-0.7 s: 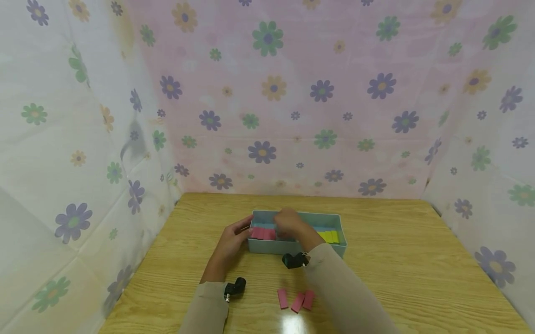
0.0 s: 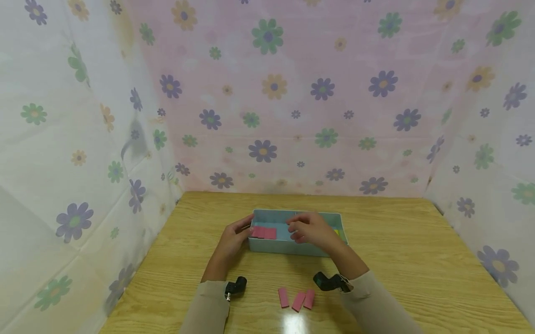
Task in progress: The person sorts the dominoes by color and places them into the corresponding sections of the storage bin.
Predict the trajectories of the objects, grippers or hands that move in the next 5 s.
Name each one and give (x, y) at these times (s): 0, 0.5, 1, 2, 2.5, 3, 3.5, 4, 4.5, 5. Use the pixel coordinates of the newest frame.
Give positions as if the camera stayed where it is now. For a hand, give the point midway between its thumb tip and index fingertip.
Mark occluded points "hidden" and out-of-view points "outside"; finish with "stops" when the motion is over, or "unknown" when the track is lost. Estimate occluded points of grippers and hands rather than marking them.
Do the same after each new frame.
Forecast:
pink domino: (309, 299) (309, 299) (310, 299) (303, 278) (302, 277) (300, 276) (299, 277) (298, 273) (297, 262) (294, 251)
right hand: (294, 225) (320, 258) (322, 291) (310, 283) (307, 279) (303, 278) (303, 279) (303, 271) (301, 261) (301, 250)

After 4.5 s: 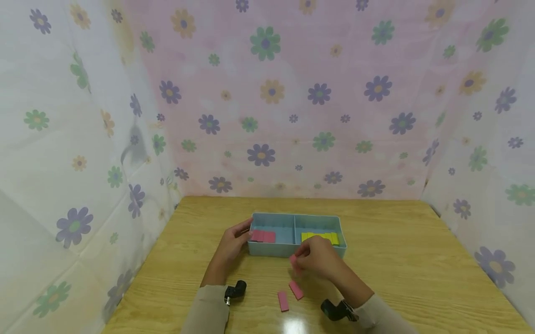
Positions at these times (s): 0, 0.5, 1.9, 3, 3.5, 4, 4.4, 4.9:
pink domino: (296, 264) (293, 253) (286, 229) (284, 229) (283, 229) (284, 230) (285, 235) (285, 236)
right hand: (300, 263) (300, 252) (290, 228) (286, 228) (285, 228) (284, 228) (284, 227) (285, 222)

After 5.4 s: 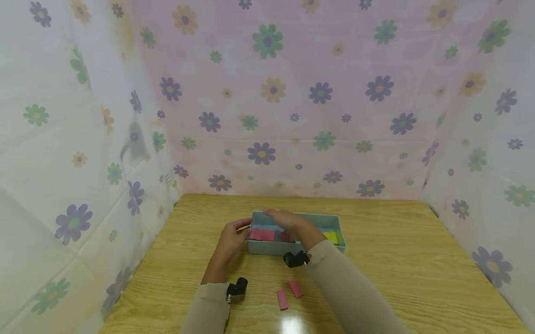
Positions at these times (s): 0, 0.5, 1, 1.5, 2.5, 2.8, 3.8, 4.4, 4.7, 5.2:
right hand: (269, 212) (280, 209) (273, 223) (274, 212) (274, 215) (273, 215) (296, 231) (304, 256) (303, 275) (300, 287)

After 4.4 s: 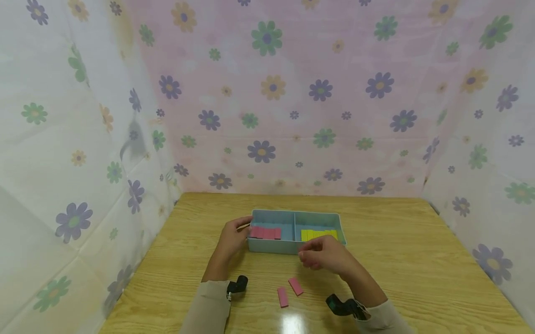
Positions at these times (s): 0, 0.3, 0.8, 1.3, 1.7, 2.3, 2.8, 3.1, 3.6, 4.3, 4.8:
pink domino: (296, 287) (296, 287) (296, 286) (298, 284) (300, 281) (298, 279) (299, 264) (298, 252) (293, 239) (290, 225) (287, 222)
right hand: (304, 254) (303, 273) (301, 285) (301, 284) (304, 281) (303, 277) (305, 261) (305, 250) (299, 234) (295, 221) (292, 218)

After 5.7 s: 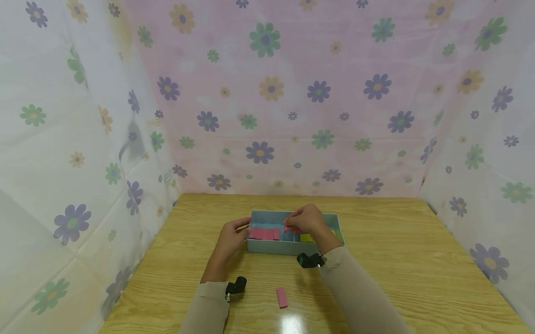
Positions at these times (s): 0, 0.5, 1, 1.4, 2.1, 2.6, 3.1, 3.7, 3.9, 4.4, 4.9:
pink domino: (288, 226) (288, 227) (285, 235) stops
right hand: (290, 223) (288, 223) (289, 222) (284, 212) (271, 206) (272, 203) (271, 203) (283, 204) (287, 214) (297, 241) (300, 271)

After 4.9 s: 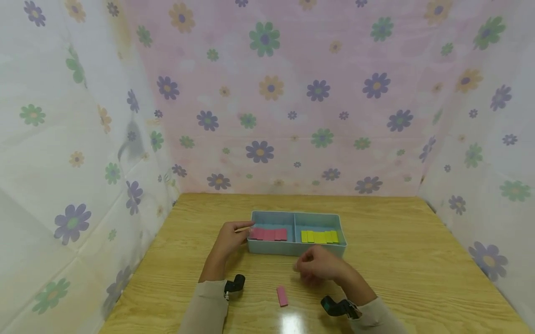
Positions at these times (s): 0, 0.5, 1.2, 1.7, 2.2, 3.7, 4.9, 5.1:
pink domino: (282, 296) (282, 296) (281, 294) (285, 289) (290, 282) (295, 256) (289, 223) (291, 223)
right hand: (300, 270) (293, 290) (287, 299) (292, 293) (297, 288) (300, 253) (295, 219) (295, 219)

